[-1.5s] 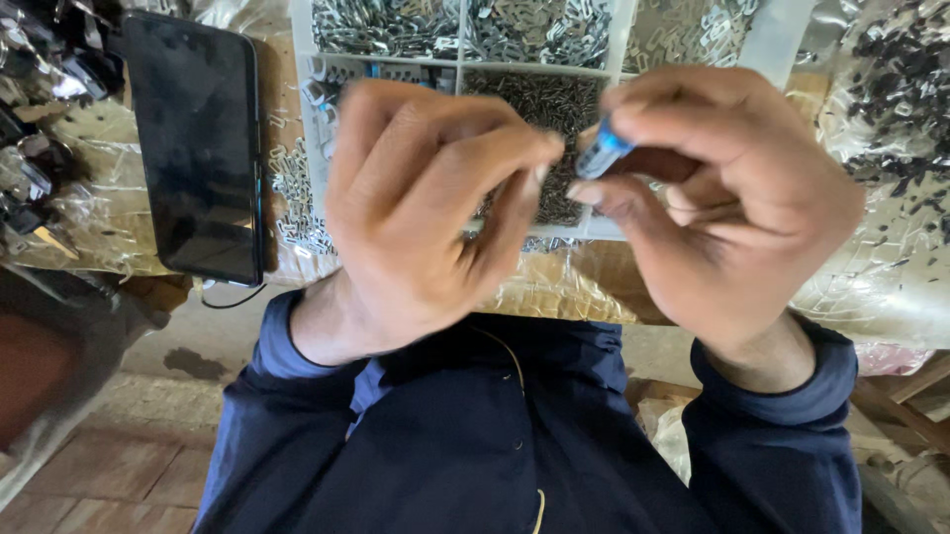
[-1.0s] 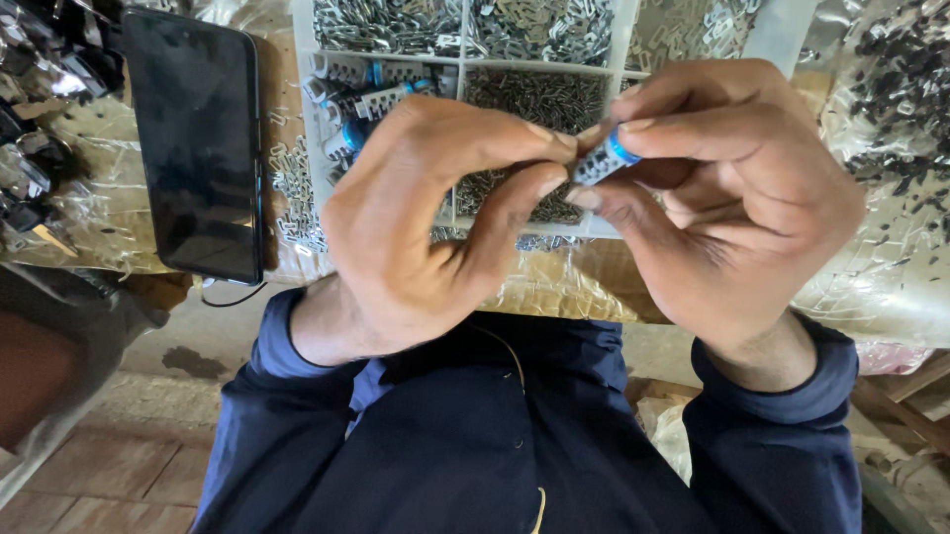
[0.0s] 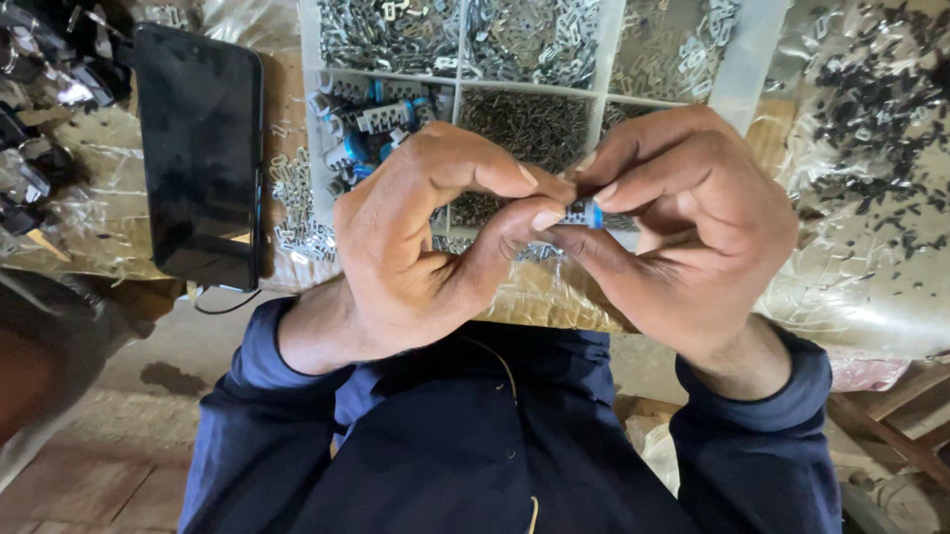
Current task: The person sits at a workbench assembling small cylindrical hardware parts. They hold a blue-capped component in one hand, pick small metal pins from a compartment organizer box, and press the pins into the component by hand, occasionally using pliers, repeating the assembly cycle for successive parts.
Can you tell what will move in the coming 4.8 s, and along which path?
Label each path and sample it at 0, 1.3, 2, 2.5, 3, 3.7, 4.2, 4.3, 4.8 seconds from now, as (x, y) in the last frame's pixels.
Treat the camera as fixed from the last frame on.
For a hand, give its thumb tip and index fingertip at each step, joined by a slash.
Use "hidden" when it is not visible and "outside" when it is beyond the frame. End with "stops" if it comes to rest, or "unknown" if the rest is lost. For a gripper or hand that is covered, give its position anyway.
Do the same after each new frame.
blue-capped lock cylinder: (580, 215) (619, 143) (640, 136) (683, 174) (608, 388) (676, 363) (755, 293) (769, 305) (687, 389)
left hand: (545, 205)/(515, 179) (554, 265)/(544, 241) (638, 532)/outside (623, 486)/(697, 501) (821, 242)/(796, 250) (489, 403)/(522, 403) (591, 319)/(625, 306) (564, 319)/(598, 312) (612, 324)/(636, 288)
right hand: (571, 213)/(611, 181) (628, 192)/(654, 102) (652, 157)/(677, 110) (700, 225)/(736, 187) (607, 405)/(632, 384) (678, 385)/(707, 371) (757, 313)/(797, 301) (757, 316)/(798, 302) (669, 419)/(714, 387)

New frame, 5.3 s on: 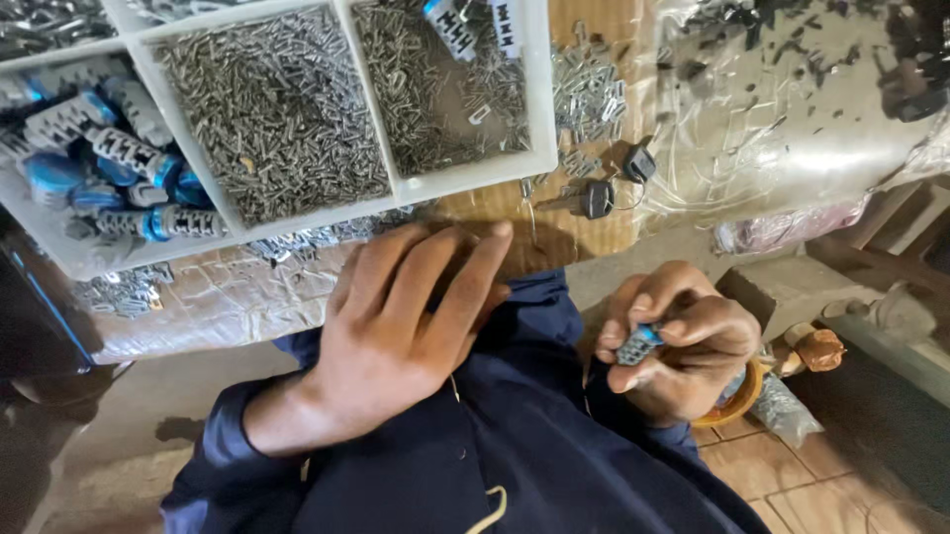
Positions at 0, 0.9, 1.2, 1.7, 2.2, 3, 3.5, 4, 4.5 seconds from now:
blue-capped lock cylinder: (638, 344) (604, 312) (583, 307) (477, 316) (426, 393) (459, 332) (437, 321) (477, 330) (468, 317)
left hand: (495, 283)/(495, 231) (517, 265)/(517, 207) (495, 297)/(507, 257) (425, 342)/(412, 341) (421, 393)/(394, 362) (343, 333)/(334, 320) (405, 370)/(397, 350) (397, 301)/(385, 264) (431, 350)/(420, 348)
right hand: (624, 377)/(664, 326) (591, 348)/(625, 295) (565, 339)/(598, 293) (471, 347)/(479, 295) (445, 386)/(425, 361) (460, 355)/(458, 303) (446, 364)/(442, 313) (485, 352)/(480, 301) (464, 345)/(465, 296)

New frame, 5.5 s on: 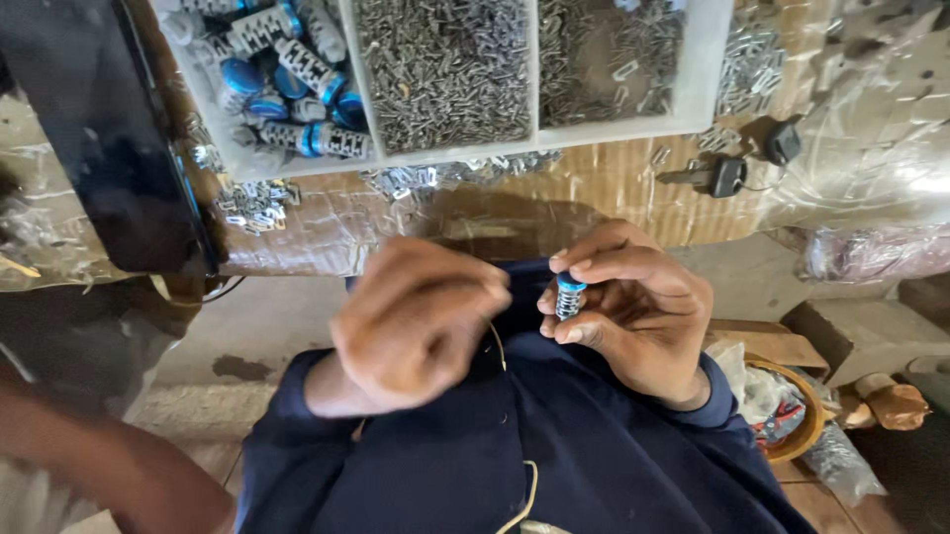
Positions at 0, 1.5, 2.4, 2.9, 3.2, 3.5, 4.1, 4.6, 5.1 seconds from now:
blue-capped lock cylinder: (568, 295) (569, 299) (501, 312) (551, 301) (556, 298) (539, 294) (501, 342) (813, 283) (677, 265)
pair of black-headed keys on a ring: (750, 165) (750, 165) (750, 165) (750, 165) (750, 165) (750, 165) (750, 165) (756, 147) (497, 248)
left hand: (491, 289)/(489, 281) (525, 306)/(517, 305) (401, 260)/(334, 206) (387, 272)/(346, 222) (380, 267)/(357, 244) (372, 285)/(364, 283) (485, 349)/(501, 327) (697, 220)/(693, 186) (559, 296)/(538, 242)
right hand: (569, 325)/(580, 271) (569, 325)/(579, 269) (507, 331)/(501, 280) (545, 324)/(551, 273) (550, 320)/(560, 272) (532, 321)/(541, 267) (515, 353)/(510, 308) (809, 282)/(817, 268) (677, 273)/(684, 250)

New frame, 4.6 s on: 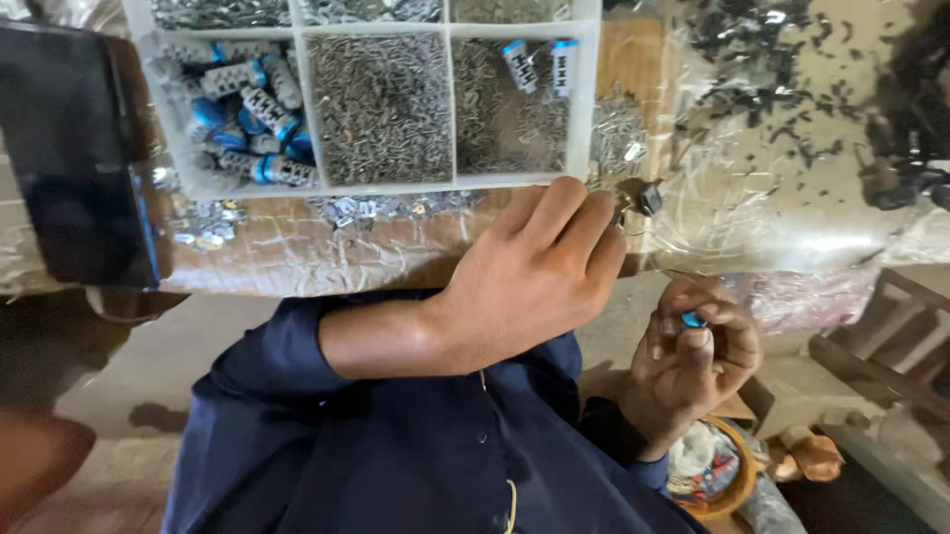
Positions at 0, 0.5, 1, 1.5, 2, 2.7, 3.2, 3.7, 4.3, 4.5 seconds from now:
blue-capped lock cylinder: (693, 322) (580, 300) (451, 350) (443, 359) hidden hidden hidden hidden hidden hidden
pair of black-headed keys on a ring: (637, 208) (423, 274) (364, 380) (422, 411) hidden hidden hidden hidden hidden hidden
left hand: (594, 263)/(590, 235) (471, 315)/(454, 269) (406, 378)/(394, 343) (419, 420)/(437, 377) (475, 144)/(472, 122) (498, 107)/(504, 80) (342, 369)/(353, 360) (317, 267)/(345, 281) (352, 313)/(311, 284) (352, 336)/(320, 309)
right hand: (691, 321)/(696, 309) (581, 307)/(584, 287) (466, 338)/(468, 323) (456, 361)/(469, 354) outside/(338, 533) outside (786, 219)/(758, 210) (552, 300)/(553, 300) (544, 317)/(550, 302) (535, 318)/(541, 299)

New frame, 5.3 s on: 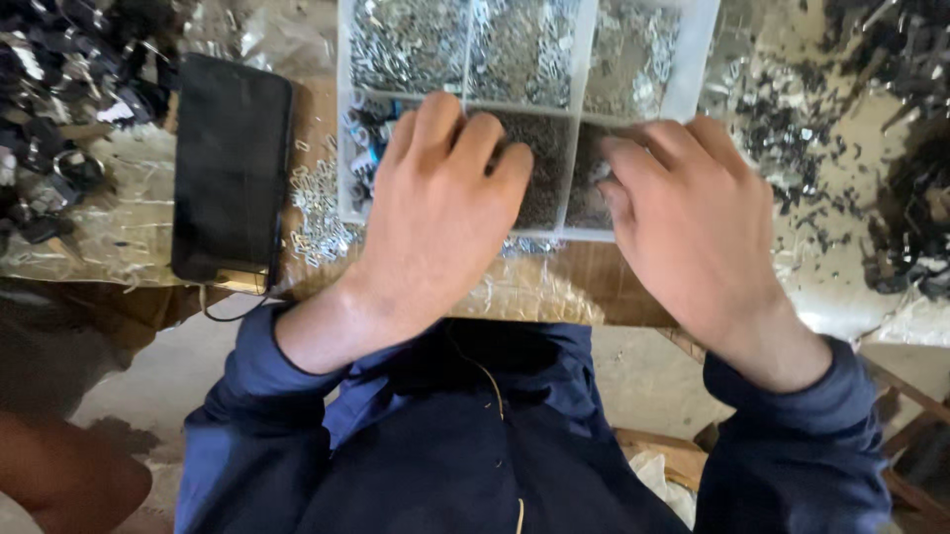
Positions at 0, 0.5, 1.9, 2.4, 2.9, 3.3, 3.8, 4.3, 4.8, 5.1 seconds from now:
blue-capped lock cylinder: (582, 151) (561, 145) (553, 177) (549, 184) (578, 143) (559, 184) (581, 143) (565, 163) (558, 174) (560, 178)
left hand: (506, 175)/(504, 159) (503, 180)/(508, 162) (541, 183)/(531, 169) (531, 196)/(520, 182) (526, 181)/(520, 167) (532, 192)/(522, 173) (500, 179)/(521, 155) (522, 176)/(529, 153) (532, 190)/(526, 174) (534, 182)/(534, 165)
right hand: (607, 185)/(605, 148) (548, 186)/(559, 129) (555, 191)/(567, 167) (549, 194)/(560, 178) (563, 174)/(591, 120) (561, 195)/(578, 161) (565, 169)/(595, 122) (565, 182)/(580, 141) (557, 184)/(572, 148) (558, 189)/(571, 156)

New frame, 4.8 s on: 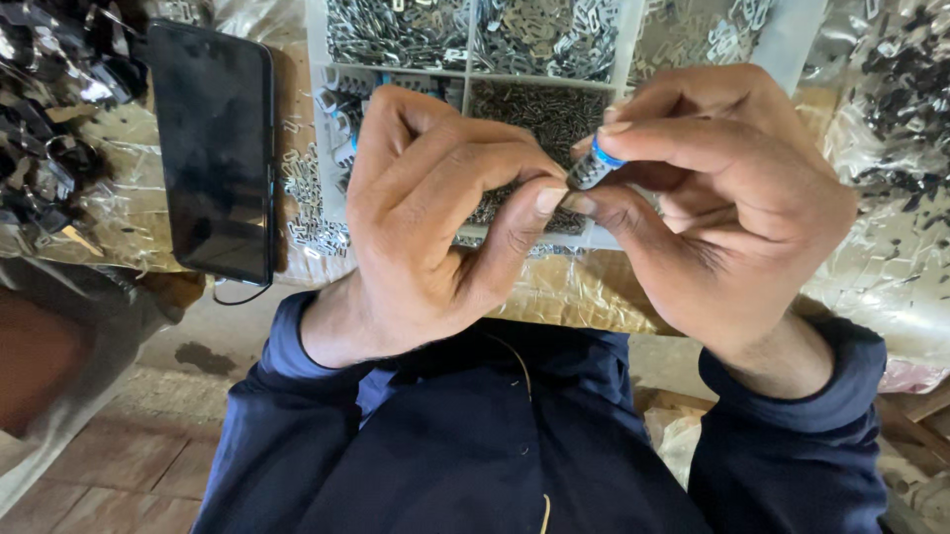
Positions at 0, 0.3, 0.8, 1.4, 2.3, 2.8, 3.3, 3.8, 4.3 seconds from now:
blue-capped lock cylinder: (594, 165) (596, 170) (586, 181) (582, 180) (631, 130) (625, 142) (610, 157) (603, 174) (658, 118)
left hand: (557, 186)/(548, 169) (559, 176)/(558, 157) (565, 191)/(557, 166) (563, 202)/(542, 176) (566, 167)/(546, 152) (562, 150)/(549, 125) (564, 176)/(553, 158) (559, 187)/(544, 168) (562, 164)/(558, 138)
right hand: (595, 172)/(615, 130) (596, 178)/(615, 139) (588, 177)/(598, 150) (600, 174)/(605, 156) (610, 163)/(655, 99) (614, 154)/(644, 107) (610, 163)/(636, 120) (600, 184)/(627, 144) (623, 149)/(674, 85)

